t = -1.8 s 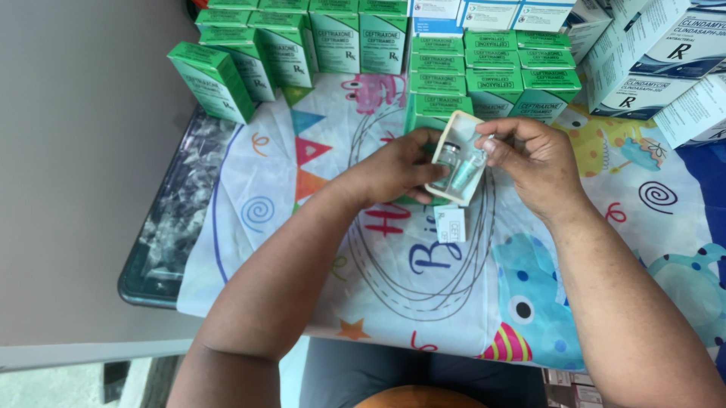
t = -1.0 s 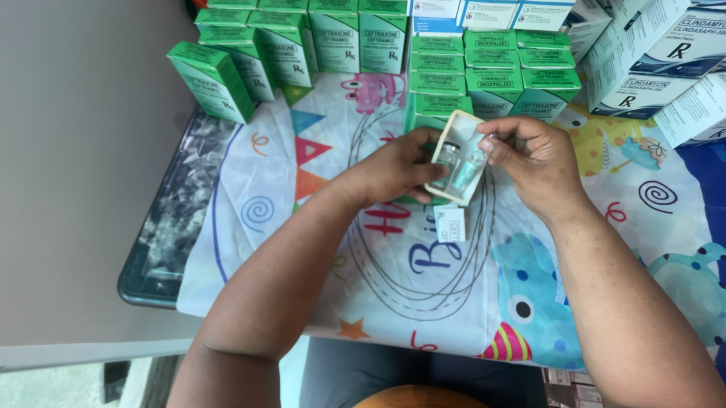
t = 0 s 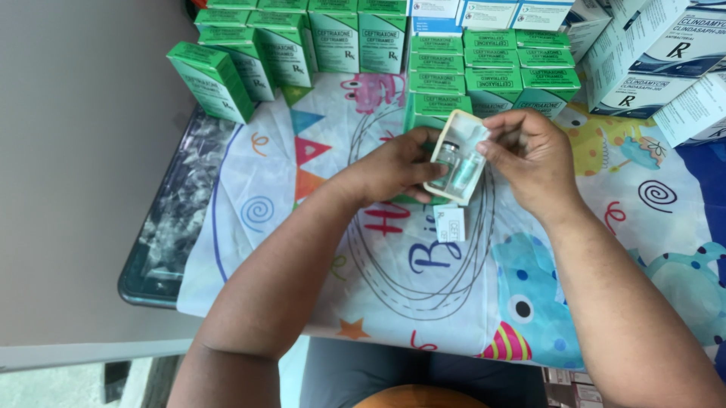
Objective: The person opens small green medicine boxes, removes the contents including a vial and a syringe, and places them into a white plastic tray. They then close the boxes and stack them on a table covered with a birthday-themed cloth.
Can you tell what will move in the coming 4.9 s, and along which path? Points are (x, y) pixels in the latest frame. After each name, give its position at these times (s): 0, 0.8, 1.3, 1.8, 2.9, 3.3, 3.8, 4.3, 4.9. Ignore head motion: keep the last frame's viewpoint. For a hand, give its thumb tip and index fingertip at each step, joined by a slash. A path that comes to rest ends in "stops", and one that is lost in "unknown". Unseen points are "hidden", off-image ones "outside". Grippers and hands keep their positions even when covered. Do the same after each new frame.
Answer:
white plastic tray: (458, 156) (455, 148) (455, 150) (454, 149) (495, 157) (496, 167) (501, 163) (517, 130) (512, 135)
clear glass ampoule: (466, 171) (461, 159) (460, 151) (460, 155) hidden hidden hidden hidden hidden
glass vial with dark cap: (445, 162) (440, 154) (439, 155) (438, 154) (472, 163) (473, 172) hidden hidden hidden
folded paper leaflet: (449, 223) (450, 221) (459, 241) (456, 244) (489, 173) (491, 180) (493, 173) (507, 135) (501, 145)
green medicine box: (411, 201) (411, 201) (411, 201) (411, 201) (430, 191) (431, 194) (443, 179) (453, 163) (452, 157)
left hand: (445, 170)/(449, 145) (440, 167)/(444, 146) (438, 173)/(443, 147) (438, 169)/(443, 146) (449, 192)/(443, 150) (426, 230)/(434, 162) (444, 214)/(443, 148) (457, 203)/(446, 130) (460, 195)/(442, 127)
right hand: (479, 147)/(486, 126) (459, 236)/(470, 208) (465, 256)/(463, 222) (458, 259)/(464, 242) (488, 171)/(506, 119) (490, 185)/(500, 143) (492, 176)/(500, 145) (509, 130)/(529, 108) (496, 144)/(520, 100)

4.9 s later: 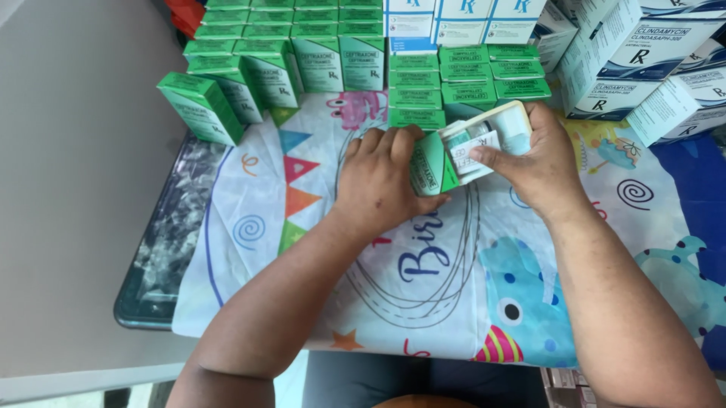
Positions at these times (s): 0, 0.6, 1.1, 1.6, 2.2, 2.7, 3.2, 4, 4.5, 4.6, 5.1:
white plastic tray: (485, 142) (462, 151) (443, 148) hidden hidden hidden hidden hidden hidden hidden hidden
green medicine box: (430, 165) (446, 179) (440, 171) (443, 174) (441, 173) (441, 174) (444, 171) (442, 170) (402, 143) (398, 141) (407, 140)
green medicine box: (417, 118) (417, 118) (417, 118) (417, 118) (417, 118) (417, 118) (417, 118) (417, 118) (474, 135) (486, 132) (468, 133)
left hand: (441, 201)/(418, 138) (445, 190)/(433, 126) (433, 176)/(408, 135) (425, 152)/(401, 131) (426, 157)/(427, 146) (423, 156)/(419, 149) (430, 165)/(420, 157) (429, 184)/(419, 136) (386, 157)/(377, 121) (382, 152)/(371, 120) (400, 162)/(372, 138)
right hand: (471, 151)/(490, 109) (454, 161)/(481, 131) (485, 145)/(488, 140) (481, 140)/(481, 125) (470, 153)/(476, 147) (466, 158)/(472, 151) (466, 166)/(474, 161) (487, 136)/(487, 110) (487, 139)/(496, 108) (500, 135)/(510, 103) (467, 162)/(488, 175)

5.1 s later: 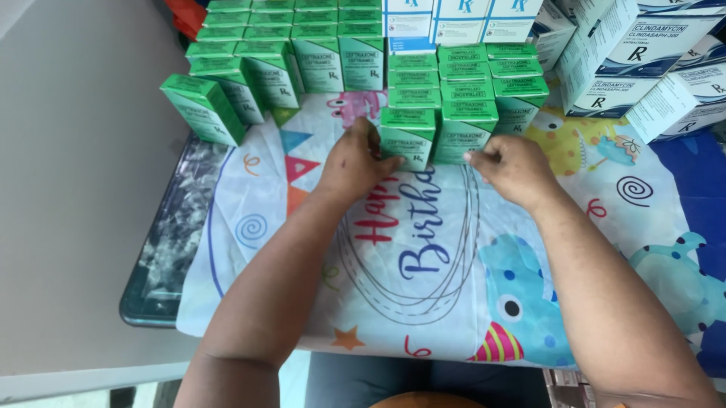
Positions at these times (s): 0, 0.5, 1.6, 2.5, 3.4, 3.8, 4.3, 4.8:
green medicine box: (204, 110) (204, 110) (204, 110) (214, 98) (365, 114) (396, 129) (425, 146) (400, 189)
white plastic tray: hidden hidden hidden hidden hidden hidden (462, 131) (498, 168)
left hand: (399, 160)/(371, 137) (403, 159)/(390, 170) (261, 106)/(268, 103) (202, 117)/(187, 116) (386, 138)/(321, 72) (408, 153)/(383, 87) (427, 178)/(422, 101) (412, 206)/(408, 130)
right hand: (466, 159)/(487, 172) (453, 166)/(453, 156) (404, 232)/(421, 225) (216, 96)/(230, 80) (387, 129)/(400, 100) (461, 120)/(466, 91) (457, 138)/(462, 131) (537, 138)/(525, 150)

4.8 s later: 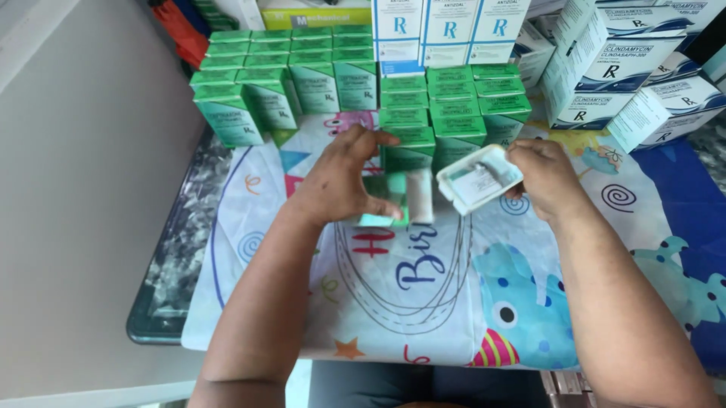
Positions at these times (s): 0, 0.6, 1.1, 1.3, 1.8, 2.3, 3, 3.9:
green medicine box: (388, 199) (392, 224) stops
white plastic tray: (480, 179) (426, 188) (419, 175) stops
folded paper leaflet: (473, 185) (428, 204) (439, 185) (454, 191) (456, 201) (489, 182) (476, 191) (476, 186)
glass vial with dark cap: hidden (407, 199) (405, 190) (408, 191) (413, 196) (450, 180) (440, 173) (450, 176)
left hand: (399, 215)/(393, 145) (410, 159)/(441, 182) (391, 147)/(431, 162) (397, 150)/(434, 164) (398, 157)/(435, 170) (392, 151)/(431, 165) stops
right hand: (513, 150)/(503, 162) (447, 182)/(453, 163) (437, 196)/(436, 184) (463, 194)/(440, 182) (427, 203)/(431, 182) (462, 166)/(461, 159) (455, 188)/(464, 165) (453, 190)/(446, 170)

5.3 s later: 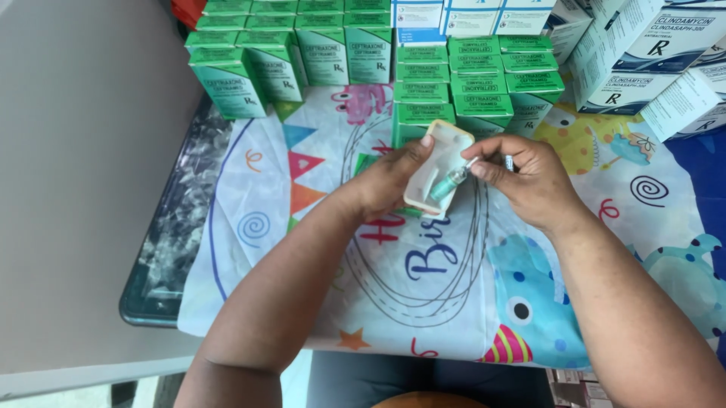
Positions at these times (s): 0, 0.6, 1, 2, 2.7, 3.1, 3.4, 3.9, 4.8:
folded paper leaflet: (508, 163) (540, 144) (520, 153) (511, 145) (497, 156) (513, 154) (502, 164) (504, 168) (506, 159)
glass vial with dark cap: hidden (471, 160) (471, 160) (471, 160) (471, 160) (471, 160) (470, 163) (479, 168) (425, 182)
clear glass ampoule: (449, 182) (495, 160) (481, 164) hidden hidden hidden hidden hidden hidden
right hand: (474, 170)/(469, 156) (506, 138)/(511, 131) (485, 153)/(491, 142) (510, 140)/(522, 117) (499, 148)/(500, 131) (513, 141)/(513, 132) (481, 156)/(489, 150) (481, 179)/(485, 156) (466, 160)/(476, 136)

